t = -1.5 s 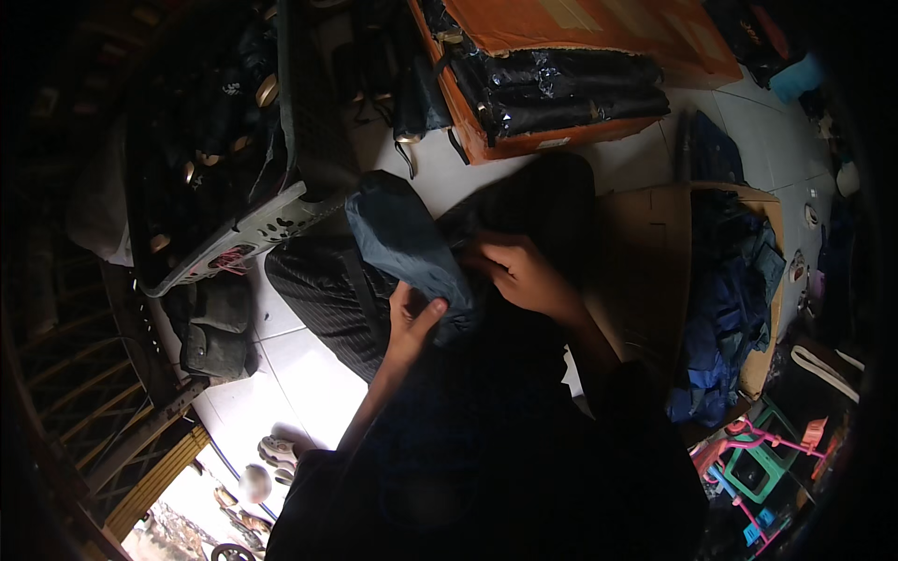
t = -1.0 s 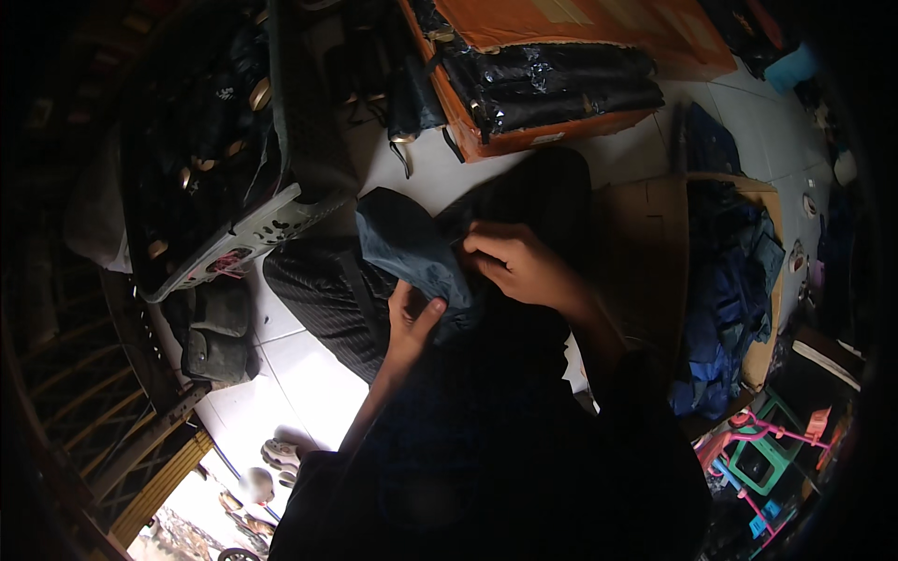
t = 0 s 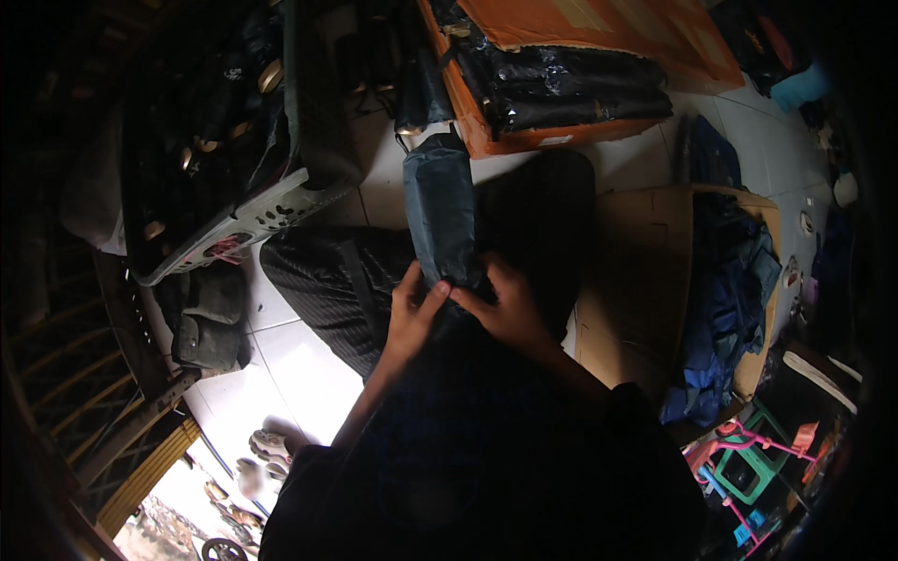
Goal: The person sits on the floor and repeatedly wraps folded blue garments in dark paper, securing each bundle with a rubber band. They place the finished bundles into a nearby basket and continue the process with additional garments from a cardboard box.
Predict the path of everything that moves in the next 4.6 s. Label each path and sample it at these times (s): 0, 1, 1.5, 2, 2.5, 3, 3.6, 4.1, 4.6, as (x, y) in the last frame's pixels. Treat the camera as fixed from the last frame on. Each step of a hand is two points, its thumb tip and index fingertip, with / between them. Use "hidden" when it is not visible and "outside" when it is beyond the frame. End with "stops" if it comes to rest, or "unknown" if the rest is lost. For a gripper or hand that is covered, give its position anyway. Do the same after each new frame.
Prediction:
blue-grey umbrella sleeve: (441, 213) (416, 226) (435, 224) (422, 217) (408, 218) (435, 222) (430, 219) (410, 219) (388, 241)
dark folded umbrella: (453, 306) (448, 308) (447, 309) (439, 305) (430, 304) (440, 309) (436, 306) (427, 305) (429, 311)
left hand: (445, 281)/(445, 263) (448, 292)/(419, 255) (441, 298)/(432, 267) (432, 273)/(424, 255) (422, 271)/(417, 260) (437, 281)/(432, 267) (421, 274)/(430, 269) (418, 247)/(431, 248) (419, 284)/(422, 273)
right hand: (455, 293)/(464, 267) (467, 268)/(473, 266) (457, 281)/(463, 272) (447, 283)/(453, 265) (437, 294)/(441, 272) (447, 278)/(453, 268) (445, 288)/(443, 270) (434, 293)/(435, 255) (429, 312)/(424, 279)

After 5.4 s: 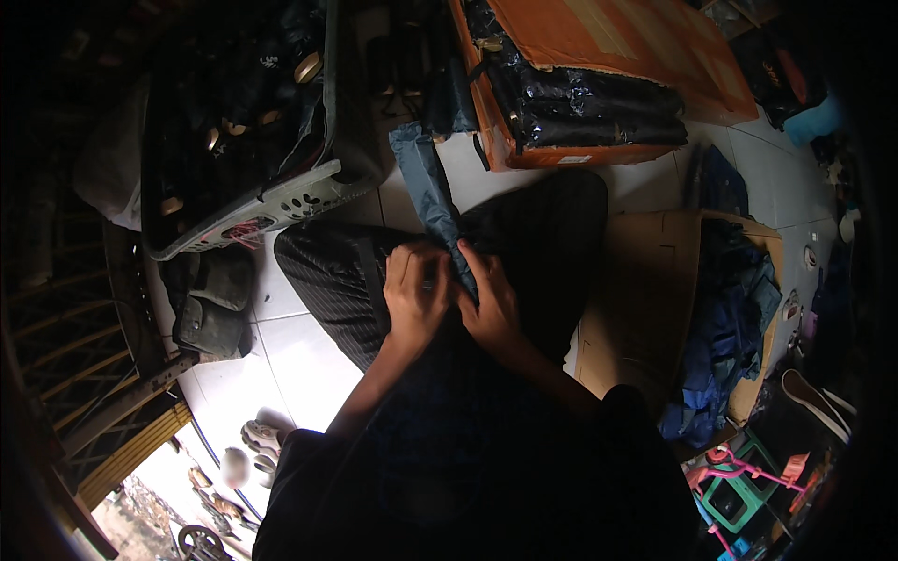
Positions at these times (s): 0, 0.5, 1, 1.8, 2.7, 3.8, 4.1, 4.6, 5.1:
blue-grey umbrella sleeve: (431, 196) (428, 203) (406, 199) (409, 220) (399, 226) (415, 232) (396, 220) (416, 231) (418, 213)
dark folded umbrella: (464, 280) (453, 289) (445, 275) (441, 283) (433, 287) (441, 284) (427, 265) (436, 265) (438, 246)
left hand: (442, 260)/(438, 254) (432, 227)/(427, 211) (455, 253)/(446, 243) (441, 256)/(443, 236) (422, 275)/(443, 237) (484, 306)/(465, 252) (451, 275)/(439, 240) (474, 282)/(457, 254) (481, 269)/(469, 245)
right hand: (455, 287)/(463, 244) (453, 292)/(467, 253) (458, 276)/(453, 258) (461, 271)/(440, 251) (455, 281)/(434, 252) (467, 289)/(444, 257) (471, 281)/(435, 261) (473, 270)/(448, 293) (492, 269)/(452, 244)

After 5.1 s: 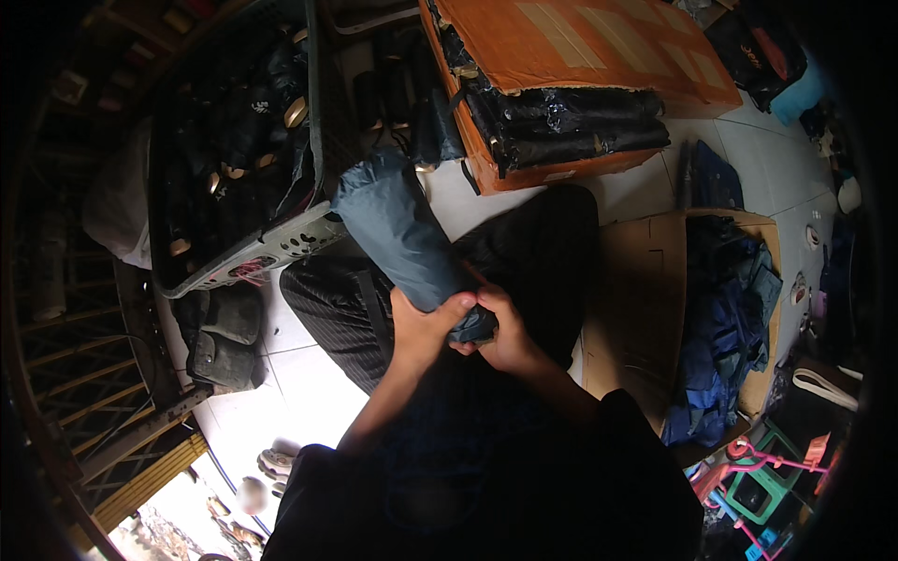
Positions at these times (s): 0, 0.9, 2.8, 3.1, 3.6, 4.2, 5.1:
blue-grey umbrella sleeve: (406, 243) (441, 246) (378, 160) stops
dark folded umbrella: (427, 272) (450, 270) hidden hidden hidden hidden hidden
blue-grey umbrella sleeve: hidden hidden hidden hidden hidden (796, 212) (500, 252)
dark folded umbrella with white lettering: hidden hidden hidden hidden hidden (263, 195) (522, 360)
left hand: (466, 291)/(456, 270) (498, 304)/(479, 278) (299, 264)/(298, 255) (270, 175)/(275, 170) (225, 166)/(237, 155) (222, 248)/(240, 207) (479, 369)/(509, 338)
right hand: (479, 290)/(442, 269) (509, 249)/(471, 245) (463, 204)/(458, 199) (626, 250)/(622, 236) (773, 274)/(780, 262) (799, 231)/(810, 253) (521, 310)/(488, 335)

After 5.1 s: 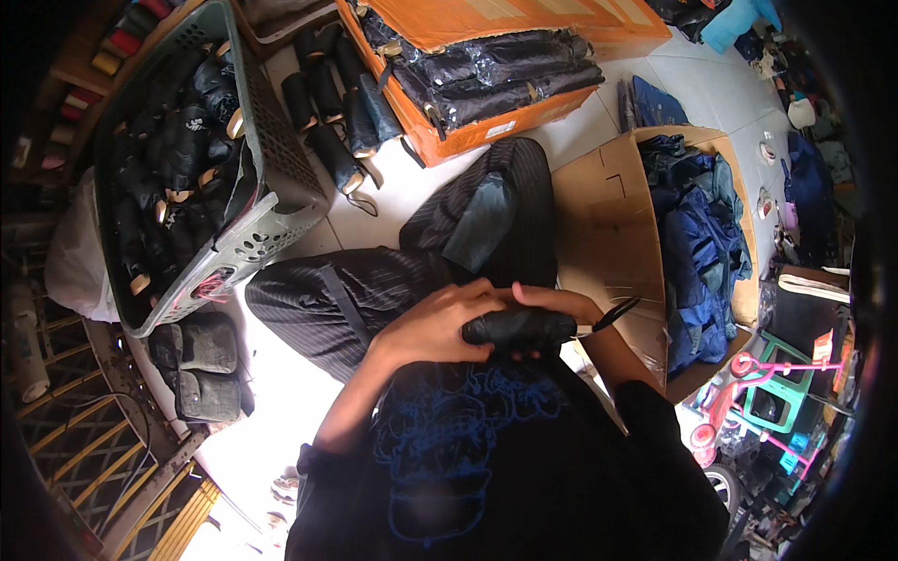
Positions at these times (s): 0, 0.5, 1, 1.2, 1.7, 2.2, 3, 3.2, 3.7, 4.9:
blue-grey umbrella sleeve: (480, 224) (488, 218) (485, 200) (484, 205) (478, 213) (469, 221) (440, 216) (463, 208) (456, 213) (438, 182)
dark folded umbrella with white lettering: (522, 330) (538, 279) (544, 291) (532, 290) (523, 286) (515, 283) (518, 269) (517, 263) (522, 266) (489, 274)
left hand: (480, 347)/(505, 309) (454, 264)/(463, 244) (463, 255)/(461, 244) (468, 248)/(464, 242) (479, 246)/(470, 255) (480, 248)/(472, 249) (465, 243)/(460, 240) (467, 247)/(461, 244) (475, 250)/(470, 246) (467, 244)/(470, 228)
right hand: (513, 279)/(482, 312) (551, 255)/(526, 245) (547, 269)/(522, 259) (532, 276)/(513, 254) (522, 292)/(505, 247) (512, 294)/(500, 244) (504, 258)/(512, 227) (501, 255)/(513, 221) (508, 262)/(520, 229) (472, 267)/(489, 224)

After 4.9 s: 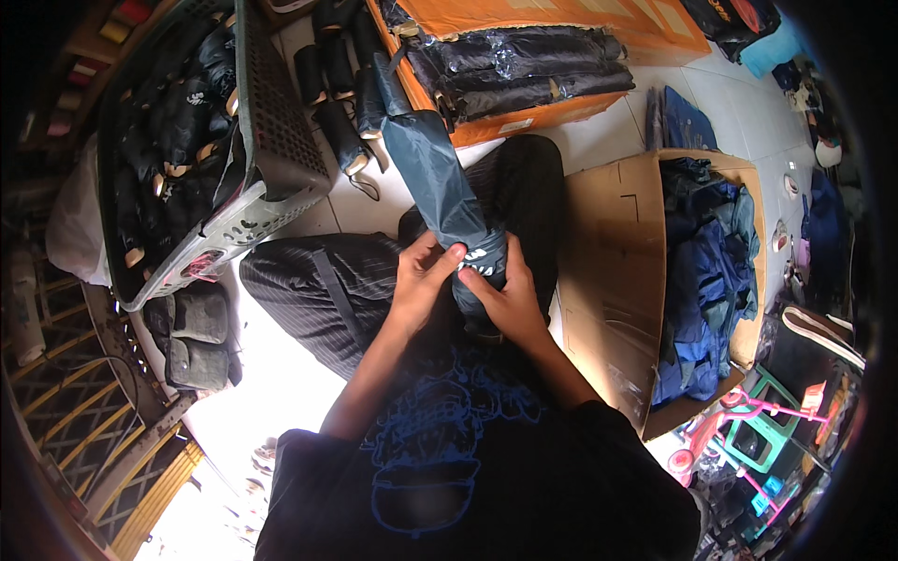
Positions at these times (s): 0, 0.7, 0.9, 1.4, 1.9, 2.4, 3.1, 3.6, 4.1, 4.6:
blue-grey umbrella sleeve: (435, 180) (452, 187) (464, 190) (463, 196) (469, 196) (464, 196) (443, 208) (450, 202) (469, 205) (454, 205)
dark folded umbrella with white lettering: (480, 280) (475, 293) (478, 295) (479, 297) (482, 298) (481, 298) (476, 303) (469, 299) (477, 297) (469, 296)
left hand: (460, 248)/(466, 229) (467, 260)/(465, 245) (480, 266)/(467, 245) (486, 271)/(466, 251) (492, 273)/(470, 252) (489, 277)/(470, 250) (465, 280)/(462, 263) (455, 271)/(458, 253) (470, 279)/(468, 253) (463, 274)/(457, 244)
right hand: (462, 272)/(487, 228) (492, 264)/(506, 237) (484, 245)/(495, 236) (491, 241)/(495, 245) (491, 250)/(508, 232) (500, 252)/(514, 254) (476, 280)/(495, 252) (477, 276)/(483, 261) (482, 272)/(496, 256) (497, 257)/(493, 248)

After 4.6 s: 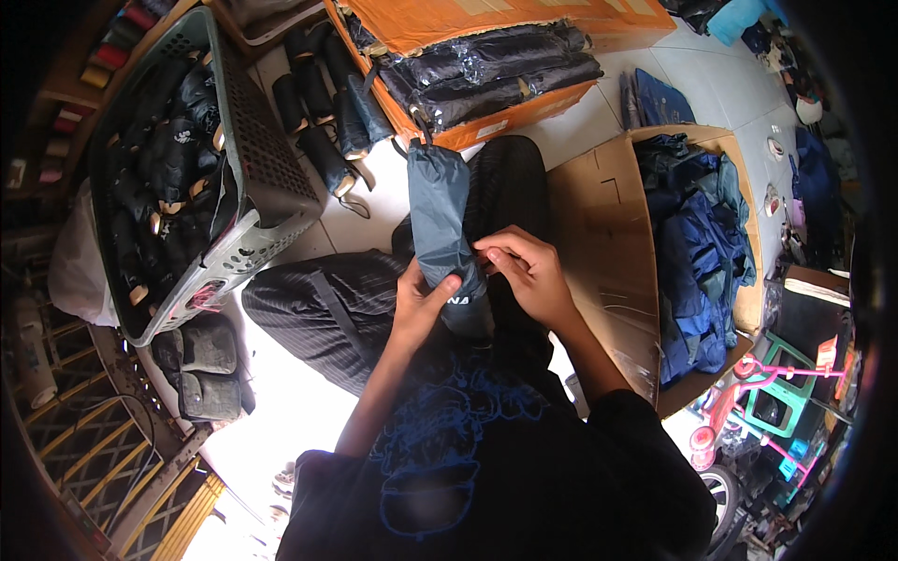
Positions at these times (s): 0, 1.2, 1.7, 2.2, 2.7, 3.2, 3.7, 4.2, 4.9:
blue-grey umbrella sleeve: (439, 213) (457, 213) (439, 213) (437, 212) (401, 209) (383, 208) (361, 210) (356, 207) (363, 224)
dark folded umbrella with white lettering: (464, 299) (472, 301) (460, 300) (458, 299) (451, 289) (450, 286) (447, 287) (444, 281) (440, 278)
left hand: (456, 278)/(448, 251) (474, 286)/(460, 256) (454, 266)/(451, 253) (465, 268)/(462, 254) (429, 258)/(437, 242) (432, 260)/(432, 240) (413, 273)/(429, 233) (413, 263)/(411, 214) (413, 255)/(415, 230)
right hand: (487, 257)/(482, 249) (478, 264)/(484, 253) (465, 284)/(474, 272) (467, 295)/(472, 268) (446, 311)/(463, 262) (440, 304)/(452, 261) (434, 324)/(458, 253) (431, 315)/(450, 266) (434, 305)/(443, 260)

